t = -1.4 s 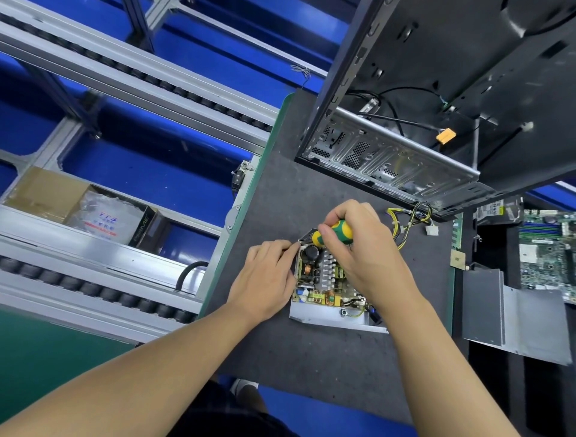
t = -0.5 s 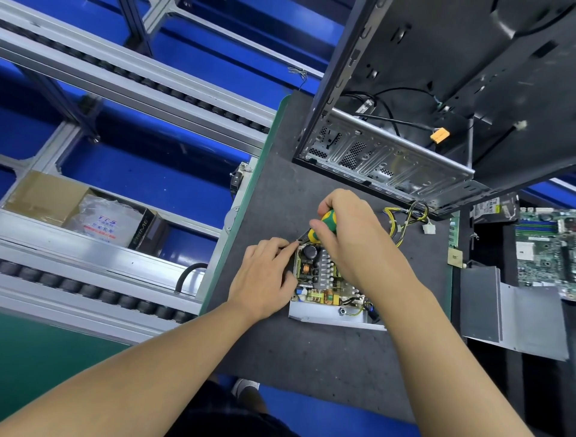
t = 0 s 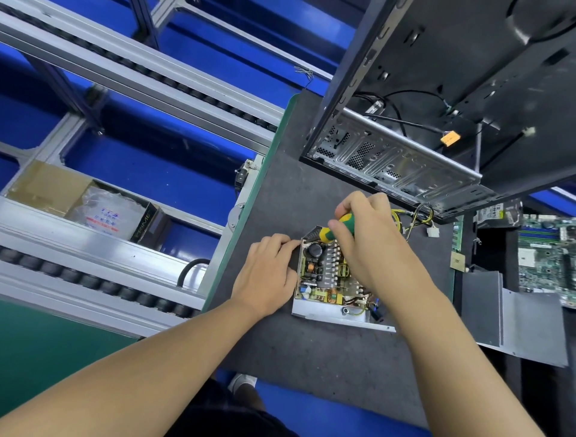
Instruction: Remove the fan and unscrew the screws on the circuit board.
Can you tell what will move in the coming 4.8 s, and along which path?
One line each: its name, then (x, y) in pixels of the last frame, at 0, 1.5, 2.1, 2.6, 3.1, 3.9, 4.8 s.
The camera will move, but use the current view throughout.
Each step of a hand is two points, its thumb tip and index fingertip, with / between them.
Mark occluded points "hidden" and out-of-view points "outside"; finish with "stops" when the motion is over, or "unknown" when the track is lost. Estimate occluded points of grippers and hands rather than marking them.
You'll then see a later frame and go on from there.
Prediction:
green and yellow screwdriver: (335, 231) (318, 234) (324, 234) (327, 233) (329, 232) (321, 232) (320, 230)
right hand: (330, 218)/(338, 216) (328, 225)/(321, 228) (324, 224)/(326, 224) (332, 218)/(333, 223) (335, 216)/(335, 222) (322, 210)/(330, 219) (323, 219)/(329, 218)

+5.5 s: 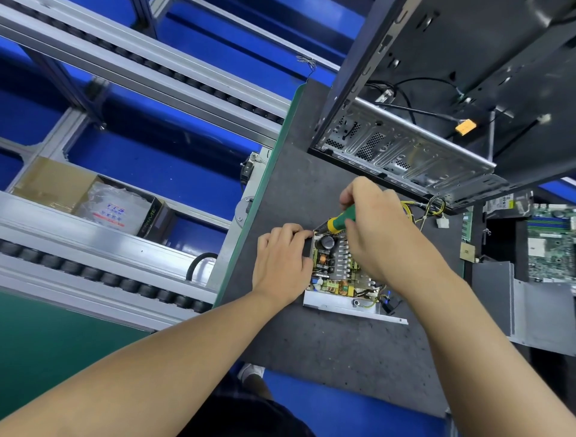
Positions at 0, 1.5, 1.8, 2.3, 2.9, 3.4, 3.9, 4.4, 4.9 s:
right hand: (355, 219)/(344, 203) (344, 208)/(364, 196) (351, 218)/(353, 201) (352, 215)/(354, 202) (354, 221)/(354, 214) (339, 207)/(345, 203) (343, 206)/(340, 206) (333, 201)/(342, 199) (355, 220)/(337, 208)

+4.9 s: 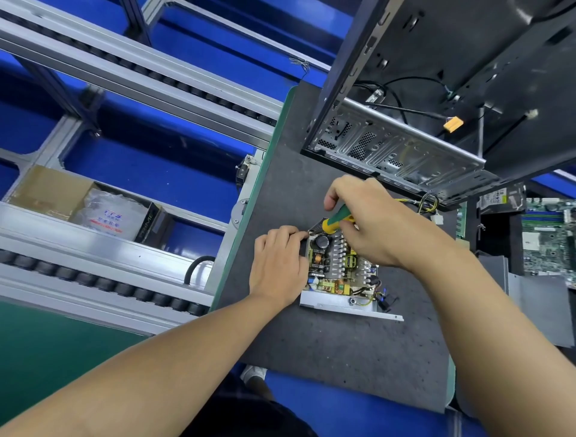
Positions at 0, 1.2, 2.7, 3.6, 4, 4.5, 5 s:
right hand: (347, 218)/(329, 207) (344, 220)/(331, 208) (337, 221)/(331, 202) (325, 198)/(342, 194) (332, 224)/(333, 206) (355, 236)/(335, 215) (373, 235)/(336, 210)

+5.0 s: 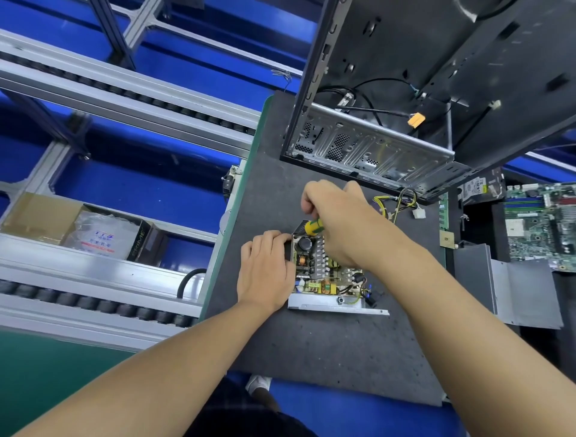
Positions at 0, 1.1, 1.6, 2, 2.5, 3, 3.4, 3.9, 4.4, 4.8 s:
green and yellow screwdriver: (313, 227) (337, 225) (335, 224) (341, 223) (335, 226) (334, 222) (335, 216) (327, 217) (319, 217) (310, 216)
left hand: (283, 260)/(286, 241) (284, 242)/(289, 237) (293, 238)/(296, 232) (292, 233)/(290, 232) (289, 240)/(295, 235) (292, 245)/(293, 236) (293, 244)/(296, 235) (292, 249)/(293, 243) (292, 249)/(289, 250) (288, 249)/(290, 255)
right hand: (346, 231)/(310, 211) (335, 218)/(330, 209) (333, 219)/(329, 209) (337, 218)/(335, 210) (329, 220)/(328, 213) (329, 219)/(328, 212) (328, 211)/(330, 203) (323, 216)/(324, 210) (315, 216)/(315, 210) (301, 215)/(311, 209)

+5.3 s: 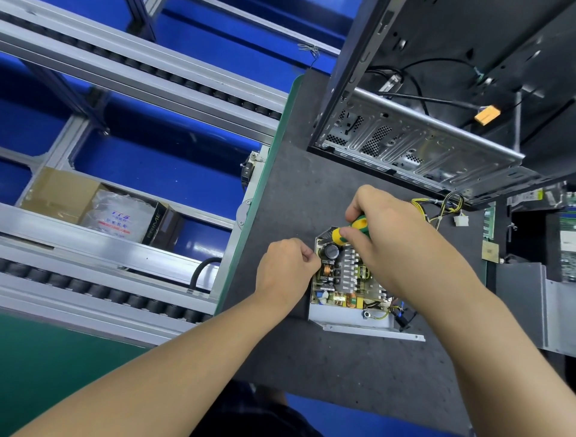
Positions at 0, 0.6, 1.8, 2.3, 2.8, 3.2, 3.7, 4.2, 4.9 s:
green and yellow screwdriver: (347, 232) (342, 233) (334, 237) (340, 229) (356, 214) (356, 218) (366, 232) (365, 225) (357, 218)
left hand: (312, 254)/(312, 263) (313, 247)/(311, 260) (313, 246)/(303, 267) (332, 248)/(329, 224) (353, 236)/(357, 221) (347, 244)/(352, 229) (347, 240)/(366, 237) (352, 251)/(352, 235) (351, 243)/(350, 222)
right hand: (339, 227)/(351, 221) (336, 225)/(347, 221) (329, 203)/(350, 206) (356, 232)/(335, 215) (350, 211)/(368, 228) (356, 226)/(370, 218) (360, 230)/(371, 217) (343, 220)/(368, 210) (346, 220)/(345, 203)

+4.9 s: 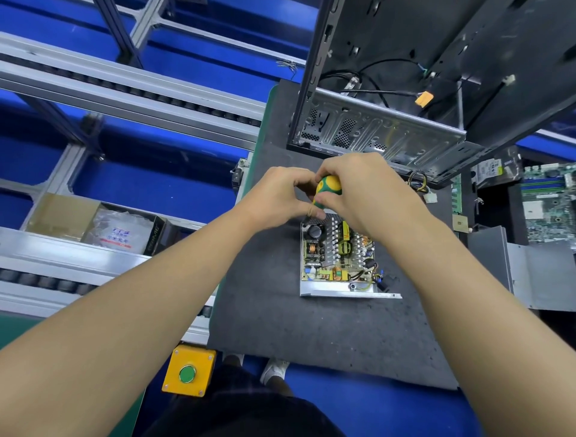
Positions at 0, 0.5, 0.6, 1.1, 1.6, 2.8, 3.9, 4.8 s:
left hand: (326, 217)/(323, 198) (328, 217)/(327, 193) (329, 217)/(328, 193) (314, 215)/(322, 207) (317, 215)/(317, 206) (327, 221)/(326, 210) (314, 217)/(313, 207) (317, 221)/(314, 207)
right hand: (316, 193)/(315, 180) (315, 191)/(312, 179) (314, 191)/(310, 178) (318, 204)/(300, 196) (322, 195)/(311, 187) (322, 193)/(333, 187) (302, 203)/(315, 191) (315, 191)/(324, 184)

